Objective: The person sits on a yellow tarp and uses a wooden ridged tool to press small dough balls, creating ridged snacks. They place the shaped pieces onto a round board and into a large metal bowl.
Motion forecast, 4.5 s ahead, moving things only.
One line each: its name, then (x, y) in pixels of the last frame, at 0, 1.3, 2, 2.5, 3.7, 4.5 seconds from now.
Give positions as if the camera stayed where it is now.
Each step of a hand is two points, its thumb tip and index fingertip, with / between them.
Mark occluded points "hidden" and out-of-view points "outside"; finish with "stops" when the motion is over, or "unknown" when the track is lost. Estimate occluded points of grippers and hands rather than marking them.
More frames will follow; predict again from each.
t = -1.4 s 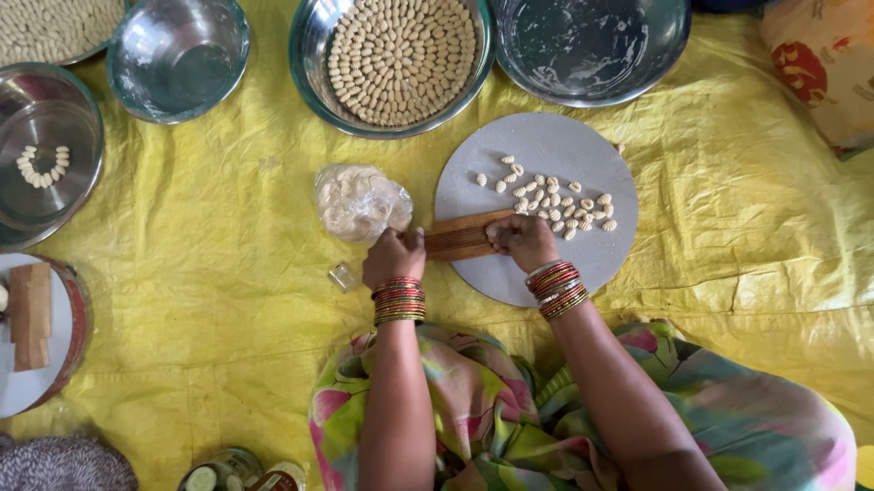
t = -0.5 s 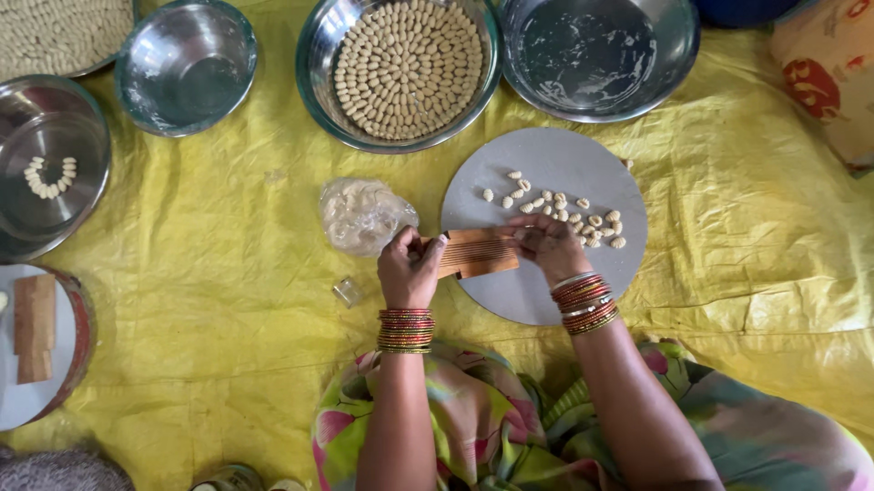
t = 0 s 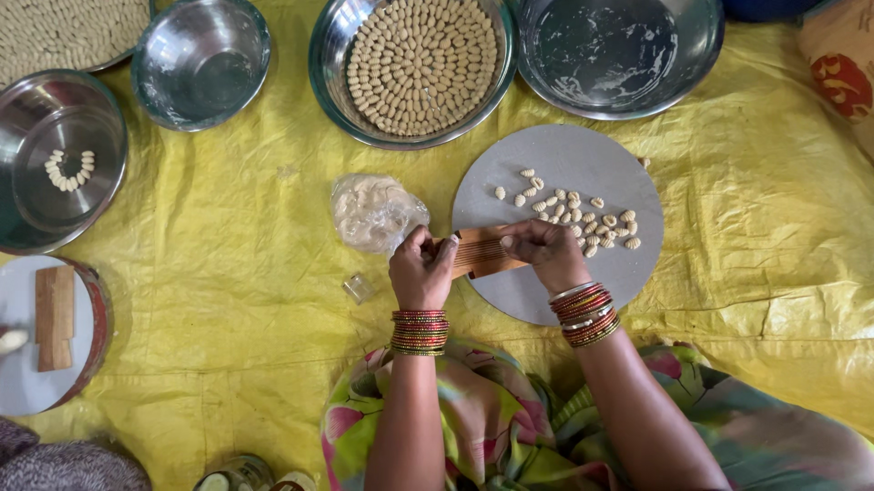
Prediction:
right hand: (505, 243)/(503, 235) (502, 246)/(499, 239) (507, 245)/(503, 240) (511, 244)/(508, 241) (525, 241)/(513, 238) (511, 245)/(511, 240)

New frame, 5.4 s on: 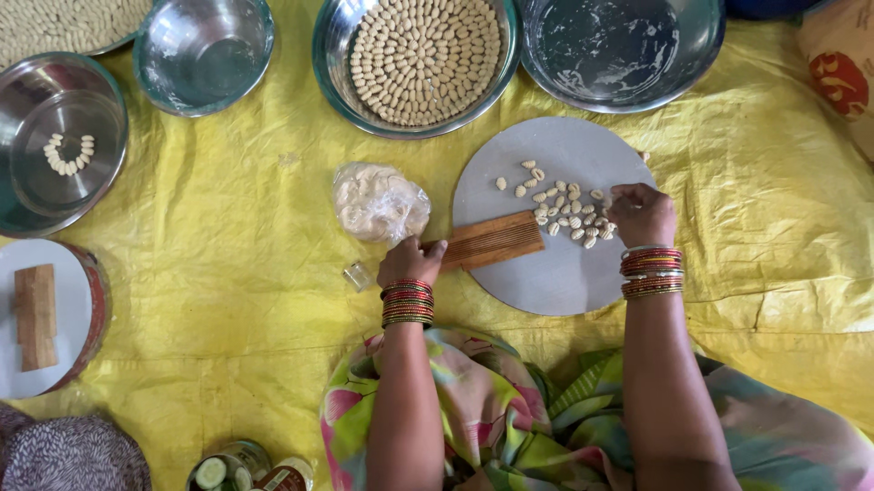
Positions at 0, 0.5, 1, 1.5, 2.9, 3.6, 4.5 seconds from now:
small dough piece: hidden hidden hidden hidden (543, 198) (537, 211) (487, 240)
left hand: (444, 242)/(420, 248) (451, 208)/(477, 221) (487, 229)/(499, 251) (500, 233)/(500, 248) (461, 244)/(424, 236) (449, 222)/(432, 239) (453, 228)/(435, 240)
right hand: (618, 201)/(615, 193) (472, 264)/(461, 226) (497, 248)/(493, 241) (511, 232)/(503, 227) (553, 199)/(553, 200) (541, 213)/(534, 211) (493, 239)/(492, 231)

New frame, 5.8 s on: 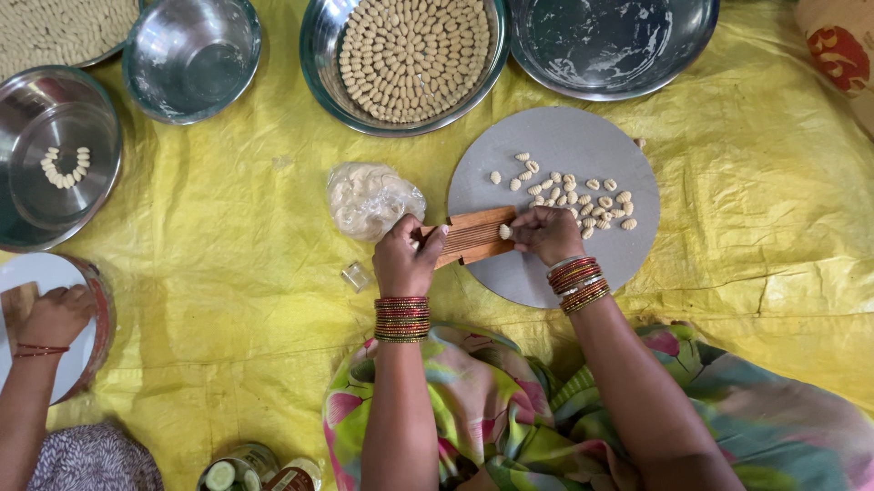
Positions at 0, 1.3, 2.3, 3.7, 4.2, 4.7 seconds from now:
lump of dough: (415, 244) hidden (461, 244) (483, 251) (476, 247) hidden
left hand: (445, 227)/(424, 237) (424, 233)/(401, 242) (451, 213)/(469, 209) (490, 228)/(503, 215) (483, 232)/(480, 198) (440, 230)/(439, 233)
right hand: (516, 232)/(515, 227) (499, 249)/(506, 242) (478, 252)/(469, 223) (501, 241)/(493, 226) (504, 220)/(498, 207) (555, 198)/(545, 195)

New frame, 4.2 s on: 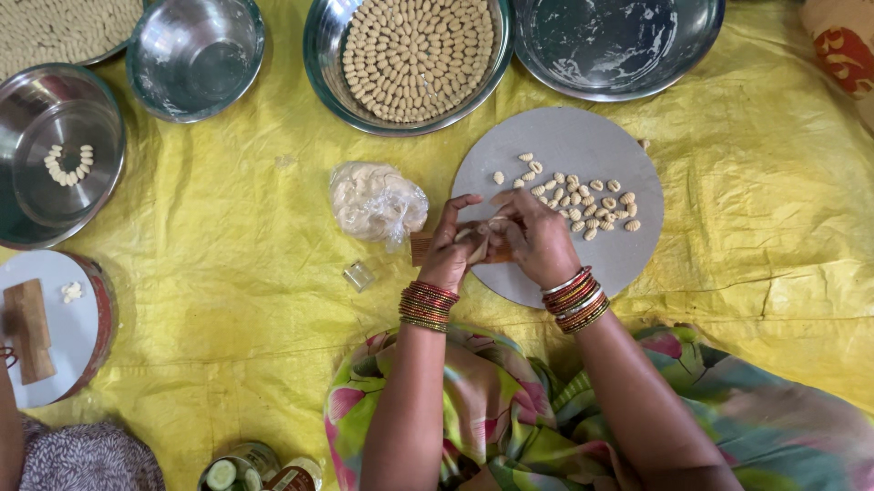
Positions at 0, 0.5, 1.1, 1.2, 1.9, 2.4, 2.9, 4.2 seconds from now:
ridged wooden paddle: (470, 244) (470, 244) (477, 239) (479, 238) (487, 236) (476, 237) (473, 244) (471, 245)
lump of dough: (477, 247) hidden hidden hidden (411, 240) stops
small dough piece: hidden (543, 204) (547, 201) (548, 197) (539, 204) (550, 195) (501, 224) (484, 241)
left hand: (484, 232)/(481, 199) (441, 230)/(441, 233) (434, 245)/(412, 218) (441, 247)/(409, 217) (452, 237)/(431, 238) (448, 235)/(431, 245) (451, 241)/(432, 246) (446, 240)/(424, 246)
right hand: (505, 220)/(499, 207) (557, 198)/(547, 195) (550, 195)/(546, 197) (552, 190)/(546, 199) (561, 192)/(551, 189) (563, 189)/(553, 189) (506, 225)/(502, 218) (490, 241)/(490, 235)

